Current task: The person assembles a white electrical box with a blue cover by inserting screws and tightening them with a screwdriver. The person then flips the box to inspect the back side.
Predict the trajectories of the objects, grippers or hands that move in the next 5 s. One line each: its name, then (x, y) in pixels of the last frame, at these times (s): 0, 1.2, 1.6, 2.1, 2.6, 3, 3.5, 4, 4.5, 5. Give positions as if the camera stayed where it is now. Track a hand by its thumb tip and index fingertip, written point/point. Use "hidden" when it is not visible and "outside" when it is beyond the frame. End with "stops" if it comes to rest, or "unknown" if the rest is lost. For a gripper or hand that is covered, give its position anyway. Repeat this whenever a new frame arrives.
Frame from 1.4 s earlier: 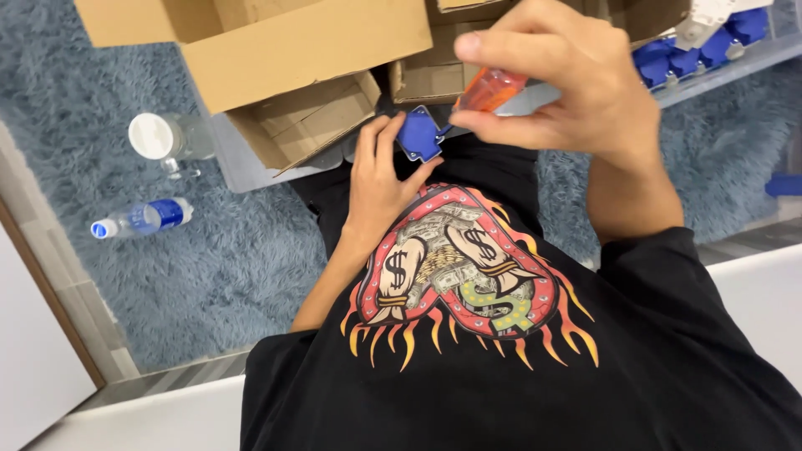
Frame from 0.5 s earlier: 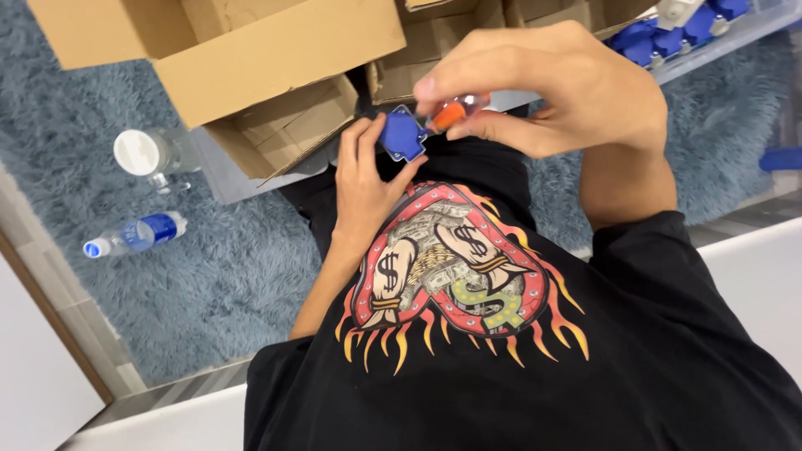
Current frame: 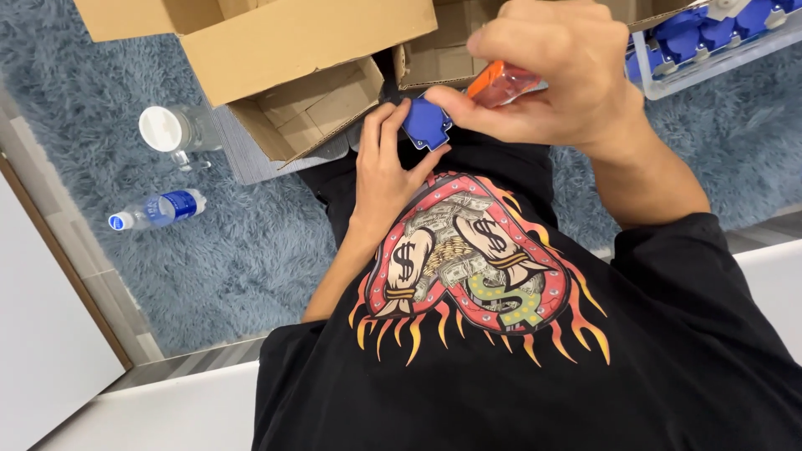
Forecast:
screwdriver with orange and clear handle: (497, 85) (489, 100) (481, 102) (476, 100) (476, 96) (467, 117) (472, 107) (470, 126) (464, 121) (465, 112)
right hand: (422, 94)/(482, 62) (414, 133)/(468, 58) (496, 102)/(450, 69) (429, 113)/(444, 63) (478, 106)/(442, 61) (453, 124)/(435, 91) (421, 151)/(443, 68) (482, 119)/(439, 116) (429, 150)/(434, 93) (461, 143)/(442, 94)

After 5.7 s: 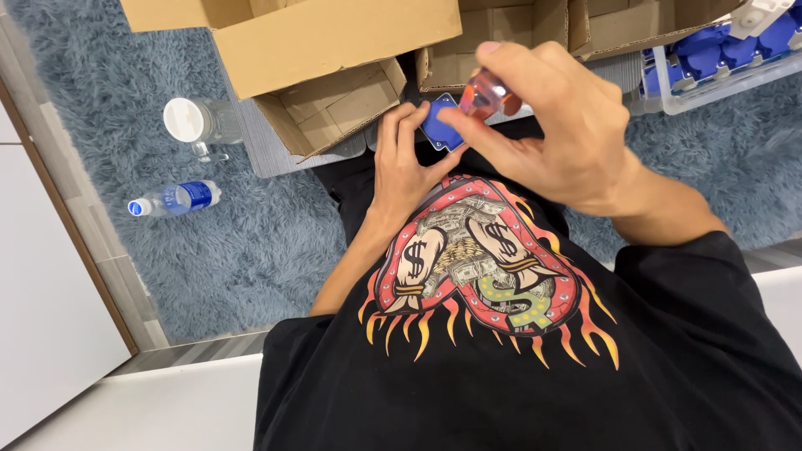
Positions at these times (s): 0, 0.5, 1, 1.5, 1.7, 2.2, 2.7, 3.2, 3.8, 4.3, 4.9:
white electrical box with blue cover: (441, 124) (442, 124) (458, 170) (453, 163) (445, 162) (453, 169) (451, 178) (445, 156) (450, 163) (453, 161) (444, 163)
screwdriver with orange and clear handle: (484, 98) (654, 122) (512, 141) (513, 169) (511, 175) (517, 175) (513, 177) (522, 171) (532, 176) (525, 159) (501, 154)
left hand: (457, 145)/(424, 107) (461, 145)/(426, 111) (464, 202)/(432, 151) (455, 215)/(433, 110) (453, 199)/(432, 122) (465, 235)/(438, 129) (459, 225)/(447, 157) (454, 209)/(428, 135) (457, 209)/(427, 114) (457, 216)/(413, 106) (456, 203)/(423, 137)
right hand: (439, 109)/(486, 57) (622, 120)/(711, 19) (489, 153)/(477, 112) (463, 191)/(474, 130) (468, 207)/(472, 114) (463, 197)/(472, 123) (482, 201)/(472, 99) (469, 197)/(483, 74) (469, 204)/(473, 112) (470, 180)/(480, 97) (479, 169)/(464, 97)

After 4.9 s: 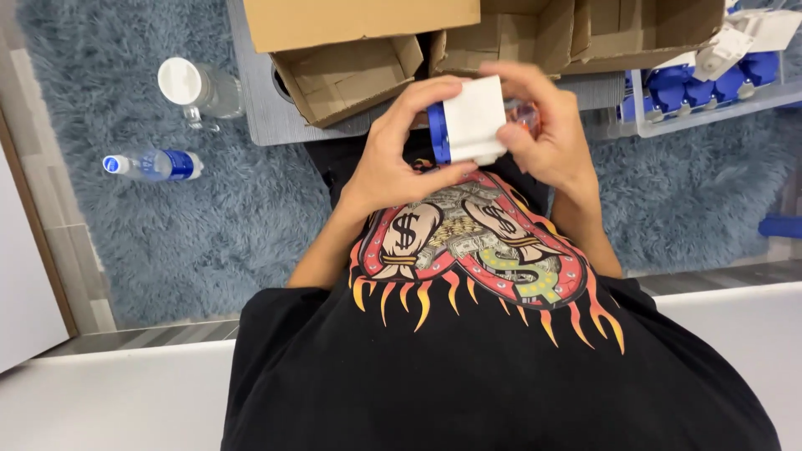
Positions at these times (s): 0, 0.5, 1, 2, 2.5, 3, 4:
white electrical box with blue cover: (469, 121) (461, 120) (463, 115) (466, 109) (460, 107) (465, 105) (476, 112)
screwdriver with orange and clear handle: (521, 119) (536, 135) (524, 140) (536, 117) (538, 124) (527, 130) (537, 132)
left hand: (474, 163)/(456, 89) (460, 151)/(453, 78) (467, 154)/(449, 60) (471, 153)/(450, 62) (464, 142)/(452, 67) (473, 153)/(446, 46) (474, 153)/(462, 77)
right hand: (503, 128)/(490, 66) (475, 165)/(488, 83) (474, 164)/(483, 85) (506, 142)/(496, 40) (478, 142)/(494, 60) (473, 152)/(489, 64) (489, 159)/(497, 54)

